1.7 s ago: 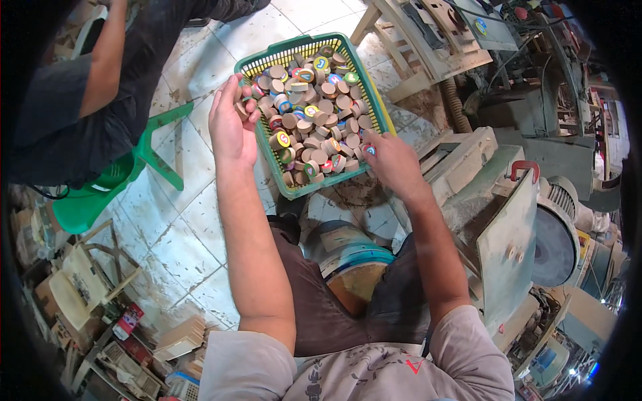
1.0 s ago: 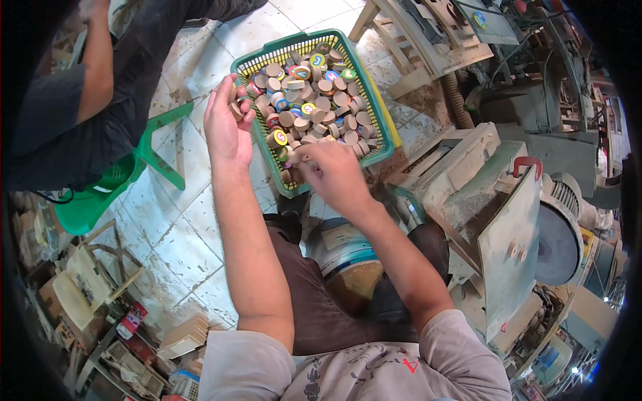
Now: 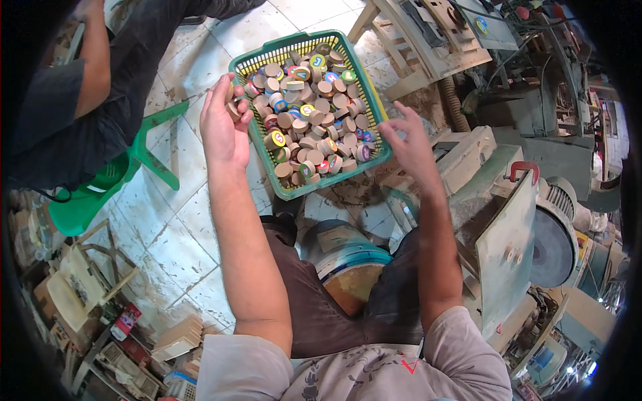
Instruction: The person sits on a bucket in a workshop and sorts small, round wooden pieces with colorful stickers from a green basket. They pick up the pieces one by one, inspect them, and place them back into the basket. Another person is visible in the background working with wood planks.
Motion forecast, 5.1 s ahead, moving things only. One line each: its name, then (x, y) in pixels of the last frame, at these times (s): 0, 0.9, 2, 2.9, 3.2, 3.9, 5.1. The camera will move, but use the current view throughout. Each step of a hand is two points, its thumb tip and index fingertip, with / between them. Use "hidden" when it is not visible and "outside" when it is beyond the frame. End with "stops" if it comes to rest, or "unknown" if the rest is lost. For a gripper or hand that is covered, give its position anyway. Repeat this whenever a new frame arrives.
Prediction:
right hand: (380, 131)/(380, 124) (368, 119)/(362, 101) (355, 104)/(358, 89) (354, 89)/(354, 84) (342, 68)/(343, 52) (317, 67)/(321, 50) (319, 77)/(317, 64)

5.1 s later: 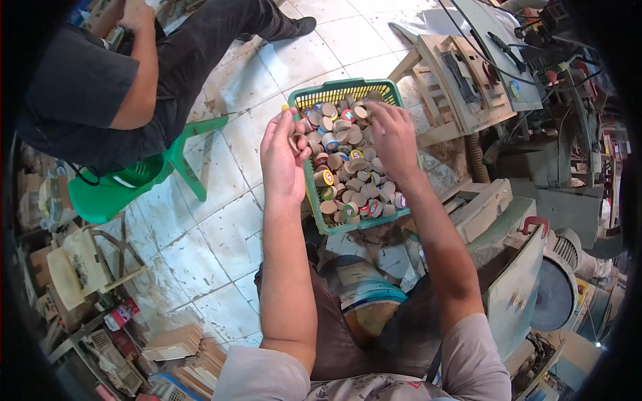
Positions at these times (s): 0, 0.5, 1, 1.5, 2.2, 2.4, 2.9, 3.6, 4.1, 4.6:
pair of round wooden pieces, one with a red sticker: (294, 142) (300, 133) (305, 130) (278, 136) stops
round wooden piece with yellow and purple sticker: hidden (354, 136) (373, 146) (377, 164) hidden hidden hidden hidden hidden hidden
left hand: (283, 113)/(295, 112) (285, 121)/(302, 104) (290, 122)/(306, 103) (260, 122)/(278, 110) stops
right hand: (368, 124)/(369, 111) (353, 145)/(355, 134) (366, 156)/(370, 138) (377, 173)/(373, 155) (355, 149)/(354, 131) (351, 149)/(353, 135) (369, 157)/(370, 146) (384, 149)/(386, 147) (390, 155)/(390, 150) (386, 152)/(384, 145)

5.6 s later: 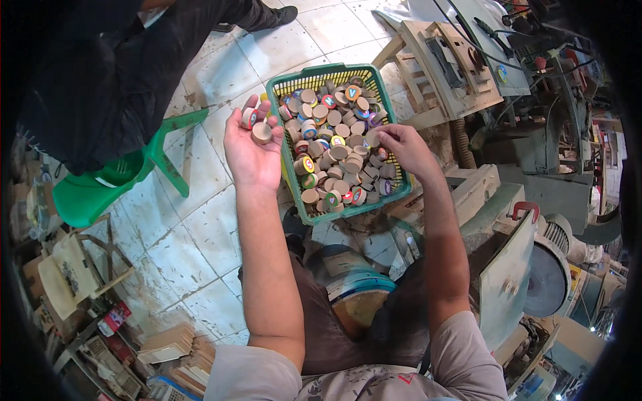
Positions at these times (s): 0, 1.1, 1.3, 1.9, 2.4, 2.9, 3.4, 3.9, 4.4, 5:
round wooden piece with yellow sticker: (372, 138) (375, 116) stops
right hand: (378, 134)/(372, 133) (370, 159)/(368, 150) (374, 163)/(368, 150) (371, 138)/(372, 138) (359, 170)/(361, 149) (355, 163)/(367, 165) (372, 158)/(370, 148) (353, 182)/(355, 163) (371, 165)/(362, 155) (364, 145)/(360, 145)

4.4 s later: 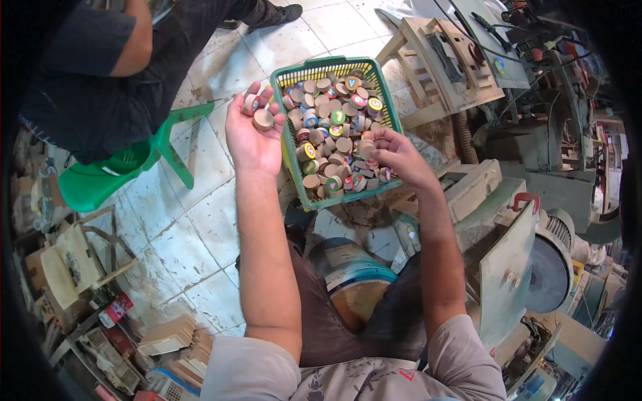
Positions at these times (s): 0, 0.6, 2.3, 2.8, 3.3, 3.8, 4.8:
right hand: (371, 152)/(363, 143) (366, 134)/(362, 135) (343, 149)/(334, 140) (337, 148)/(324, 142) (339, 137)/(341, 136) (312, 157)/(304, 139) (352, 137)/(334, 131)

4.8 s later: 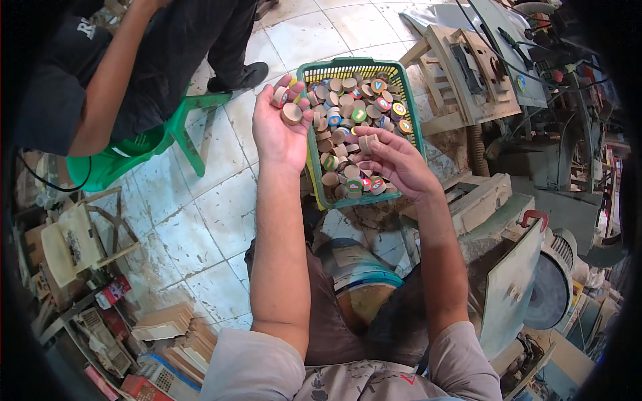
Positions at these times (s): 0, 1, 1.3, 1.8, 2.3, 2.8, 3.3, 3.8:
pair of round wooden pieces, one with a red sticker: (287, 106) (287, 107) (282, 108) (284, 108) (284, 108) (319, 107) (320, 94) hidden
round wooden piece: hidden hidden hidden (364, 129) (388, 141) hidden hidden hidden
left hand: (268, 88)/(288, 79) (275, 92)/(287, 80) (269, 93)/(280, 82) (270, 93)/(282, 81) (271, 91)/(283, 80) (321, 94)/(325, 78) (334, 94)/(330, 86) (330, 95)/(327, 89)
right hand: (376, 139)/(357, 131) (345, 122)/(344, 107) (339, 125)/(339, 108) (371, 127)/(366, 118) (400, 121)/(389, 134) (393, 165)/(389, 158) (373, 251)/(369, 243) (368, 237)/(366, 231)

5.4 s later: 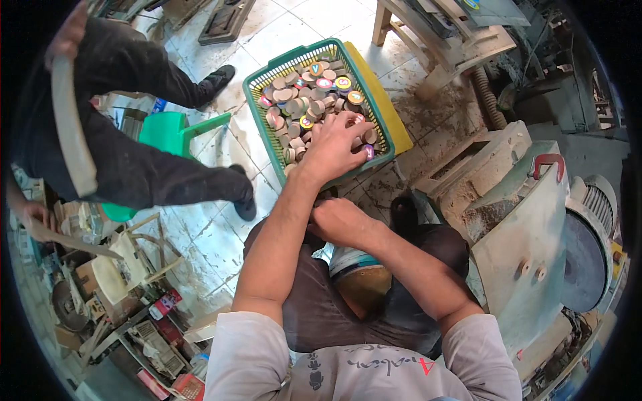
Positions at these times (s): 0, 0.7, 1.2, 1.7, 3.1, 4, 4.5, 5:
left hand: (365, 154)/(370, 131) (361, 142)/(366, 125) (337, 135)/(337, 117) (349, 136)/(349, 119) (345, 138)/(346, 116) (383, 107)/(372, 88) (382, 109)/(371, 90) unknown
right hand: (315, 227)/(320, 219) (319, 224)/(321, 218) (315, 225)/(321, 217) (321, 224)/(324, 216) (320, 216)/(325, 208) (387, 126)/(390, 120) (386, 133)/(388, 126) unknown

